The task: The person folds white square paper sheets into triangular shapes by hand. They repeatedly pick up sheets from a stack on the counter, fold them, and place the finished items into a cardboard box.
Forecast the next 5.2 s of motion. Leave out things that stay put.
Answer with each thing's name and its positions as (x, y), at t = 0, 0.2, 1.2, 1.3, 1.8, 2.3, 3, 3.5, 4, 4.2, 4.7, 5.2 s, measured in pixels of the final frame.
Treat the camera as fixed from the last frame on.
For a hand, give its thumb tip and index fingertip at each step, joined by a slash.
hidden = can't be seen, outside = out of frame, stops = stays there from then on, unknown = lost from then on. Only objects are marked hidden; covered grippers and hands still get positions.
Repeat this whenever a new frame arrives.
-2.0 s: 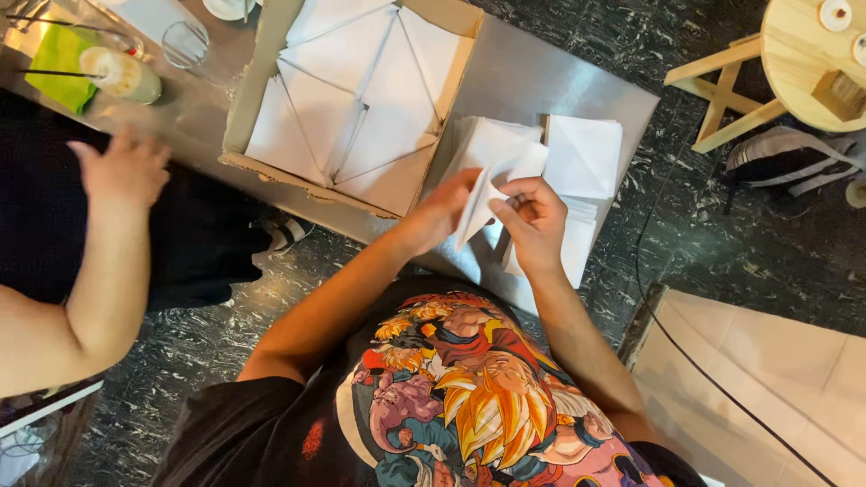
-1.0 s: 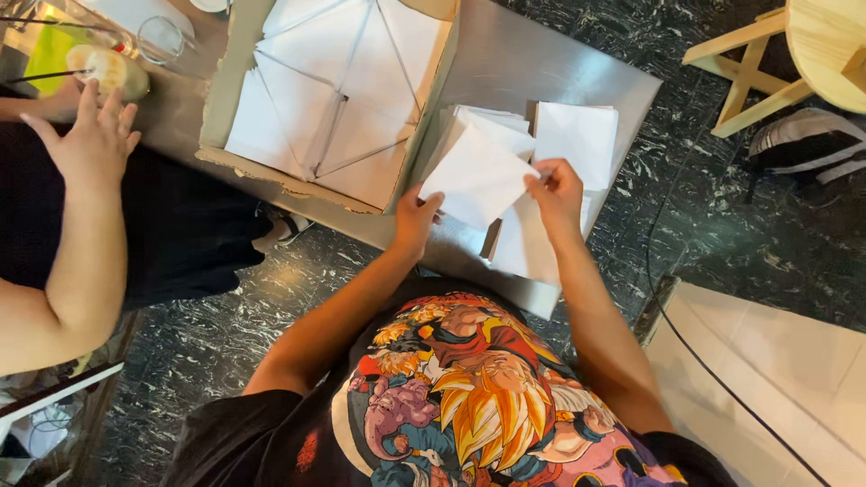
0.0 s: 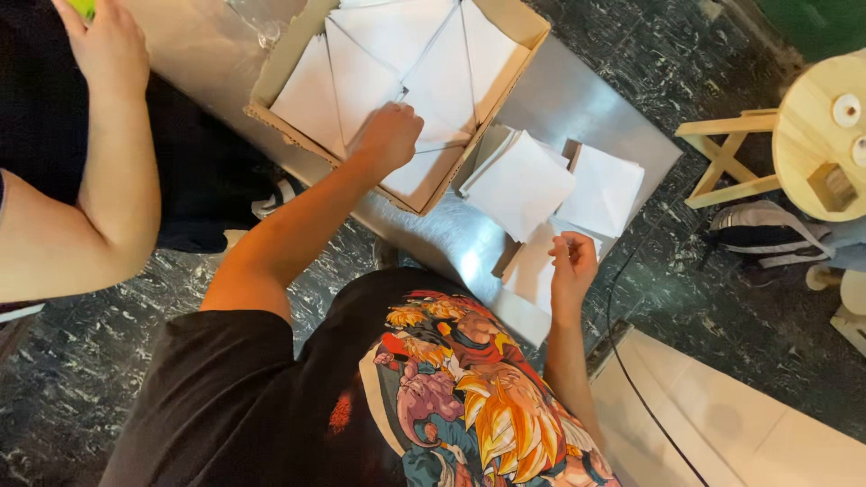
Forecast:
white paper napkin: (430, 119) (426, 101) (536, 213) (536, 222) (519, 219) (522, 186) (535, 181) (535, 181) (535, 181) (535, 181) (535, 181) hidden
white paper napkin: hidden hidden hidden hidden hidden hidden (428, 124) (452, 128) (624, 232) (661, 251) (638, 251) (578, 209)
left hand: (407, 138)/(410, 133) (401, 114)/(401, 105) (516, 237)/(524, 204) (514, 273)/(532, 214) (482, 204)/(478, 201) (478, 199)/(468, 177) (402, 140)/(406, 127) (409, 135)/(403, 125) (476, 202)/(471, 192) (485, 212)/(485, 202) (491, 200)/(487, 193) (474, 198)/(467, 191)
right hand: (559, 243)/(562, 237) (555, 239)/(558, 234) (536, 242)/(544, 235) (538, 245)/(546, 237) (554, 238)/(565, 231) (558, 182)/(570, 172) (567, 241)/(575, 231) (552, 230)/(559, 220) (559, 229)/(533, 193) (568, 238)/(529, 207) (558, 237)/(576, 229) (561, 179)/(575, 169)

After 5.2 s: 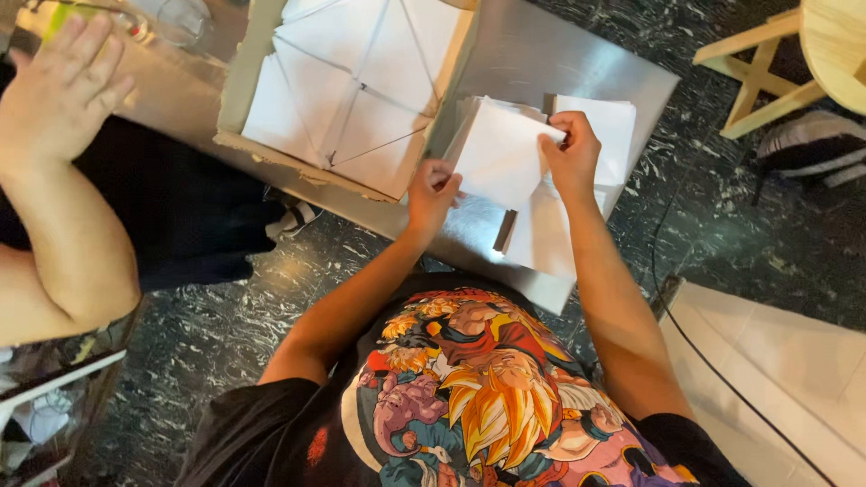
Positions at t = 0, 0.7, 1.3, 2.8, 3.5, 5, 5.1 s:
white paper napkin: (503, 157) (469, 153) (469, 153) (469, 153) (469, 153) hidden hidden
white paper napkin: hidden (388, 123) (399, 132) (475, 169) (504, 172) (465, 149) (465, 149)
left hand: (457, 176)/(450, 171) (382, 162)/(380, 150) (384, 147)/(378, 142) (464, 181)/(465, 169) (491, 196)/(497, 197) (391, 141)/(391, 136) (378, 145)/(375, 134)
right hand: (542, 137)/(554, 122) (537, 210)/(549, 190) (506, 201)/(515, 184) (490, 195)/(504, 179) (515, 194)/(521, 183) (552, 157)/(572, 135) (549, 173)/(565, 155)

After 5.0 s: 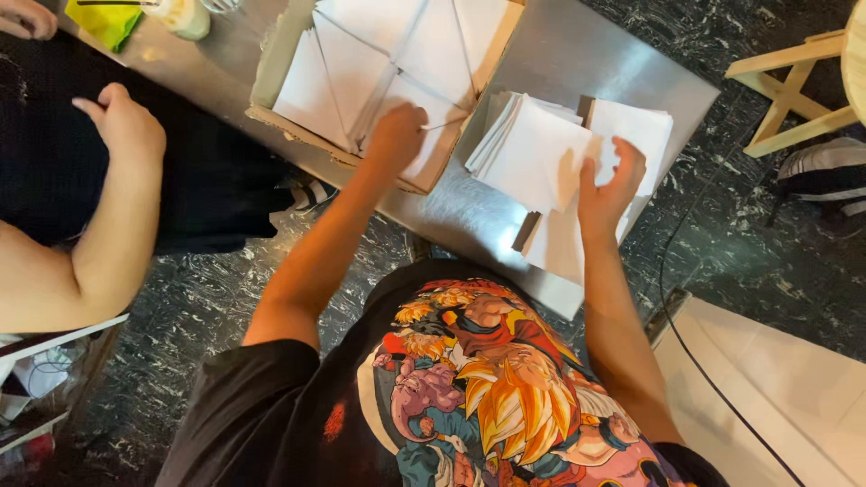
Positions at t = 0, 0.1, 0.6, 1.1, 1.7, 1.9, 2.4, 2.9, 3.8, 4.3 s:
white paper napkin: (430, 108) (430, 108) (431, 106) (435, 104) (500, 157) (535, 158) (521, 159) (532, 192) (549, 150) (549, 150)
left hand: (423, 129)/(423, 124) (408, 132)/(406, 121) (407, 127)/(410, 118) (414, 119)/(409, 103) (488, 170)/(479, 155) (491, 163)/(521, 149) (512, 156)/(500, 144) (482, 206)/(477, 197) (406, 144)/(412, 138) (418, 134)/(421, 136)
right hand: (589, 161)/(614, 140) (585, 177)/(605, 160) (572, 206)/(585, 190) (544, 183)/(556, 162) (519, 184)/(535, 168) (532, 185)/(546, 171) (585, 189)/(592, 180) (593, 190)/(601, 181) (585, 209)/(591, 200) (551, 191)/(560, 177)

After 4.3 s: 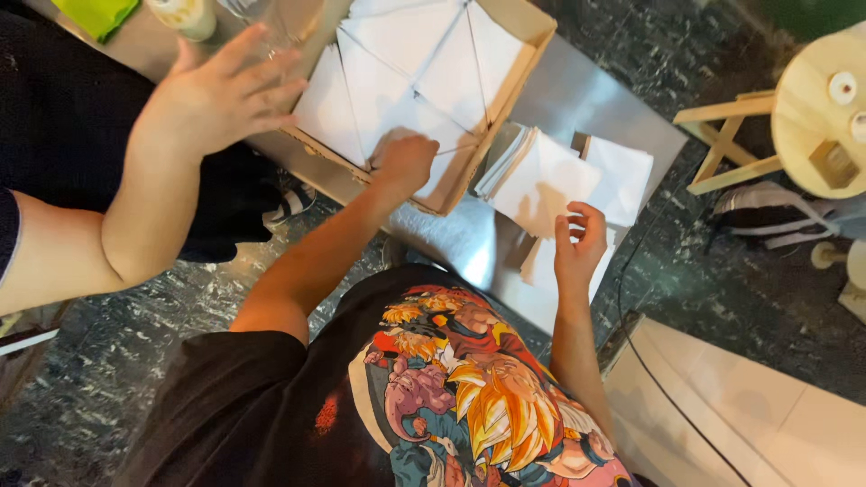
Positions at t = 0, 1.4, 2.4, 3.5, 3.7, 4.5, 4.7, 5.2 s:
white paper napkin: (436, 129) (554, 215) (535, 180) (559, 168) stops
white paper napkin: hidden hidden hidden (448, 123) (445, 124) (465, 121) (525, 167) (581, 246)
left hand: (429, 155)/(430, 157) (544, 216)/(543, 205) (499, 208)/(478, 188) (420, 137)/(428, 129) (420, 138)/(426, 130) (446, 130)/(444, 108) (508, 177)/(504, 152) (575, 241)/(566, 202)
right hand: (561, 219)/(571, 206) (594, 248)/(589, 229) (578, 173)/(578, 167) (576, 233)/(581, 223) (574, 234)/(578, 225) (589, 240)/(594, 229) (585, 232)/(588, 199) (597, 236)/(608, 232)

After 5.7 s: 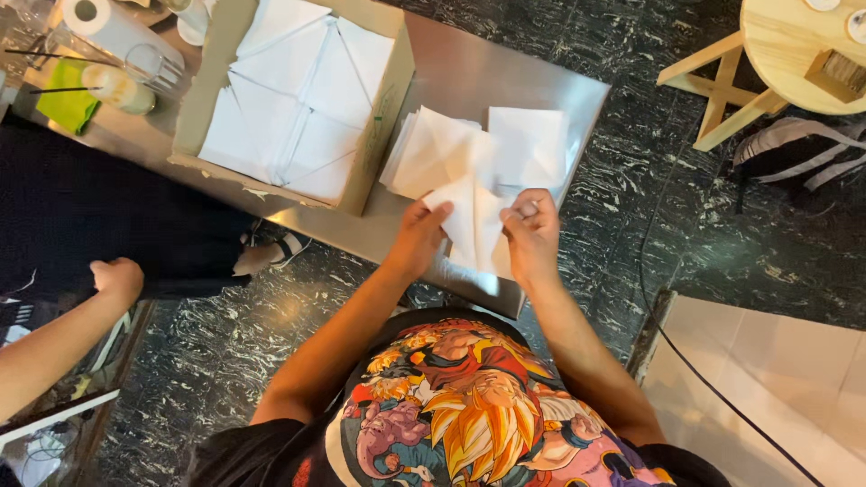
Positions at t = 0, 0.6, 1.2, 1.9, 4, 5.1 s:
white paper napkin: (470, 221) (452, 189) (437, 165) (424, 162) stops
left hand: (449, 207)/(452, 198) (408, 193)/(407, 191) (398, 197)/(396, 187) (369, 147)/(371, 117) (258, 132)/(255, 121) (273, 128)/(263, 112)
right hand: (504, 212)/(518, 204) (501, 200)/(510, 186) (486, 159)/(482, 156) (510, 106)/(506, 92) (494, 232)/(492, 215) (569, 202)/(596, 170)

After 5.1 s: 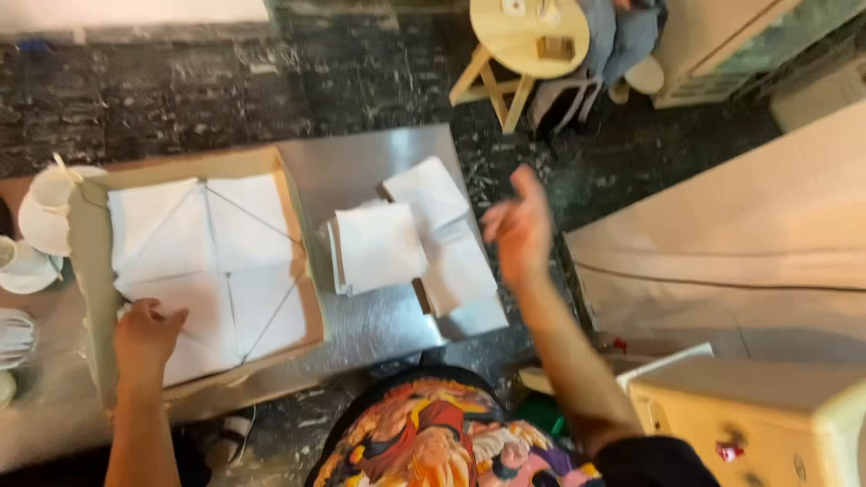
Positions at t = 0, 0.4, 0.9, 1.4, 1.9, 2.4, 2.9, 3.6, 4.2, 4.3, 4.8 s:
white paper napkin: (183, 314) (183, 314) (160, 285) (370, 264) (434, 258) (416, 265) (453, 286) (435, 203) (416, 192) stops
left hand: (181, 306)/(156, 299) (170, 319)/(160, 317) (148, 302)/(132, 302) (361, 264)/(351, 259) (400, 267)/(405, 241) (373, 283)/(386, 268) (431, 319)/(422, 316) (429, 318)/(424, 312) (295, 341)/(296, 338) (204, 342)/(210, 328) (168, 309)/(147, 310)
right hand: (528, 198)/(521, 167) (434, 292)/(426, 273) (450, 268)/(439, 265) (425, 291)/(402, 227) (440, 264)/(438, 249) (457, 253)/(458, 245) (480, 266)/(480, 254) (445, 176)/(445, 167) (513, 163)/(480, 159) (541, 180)/(506, 173) (513, 231)/(491, 225)

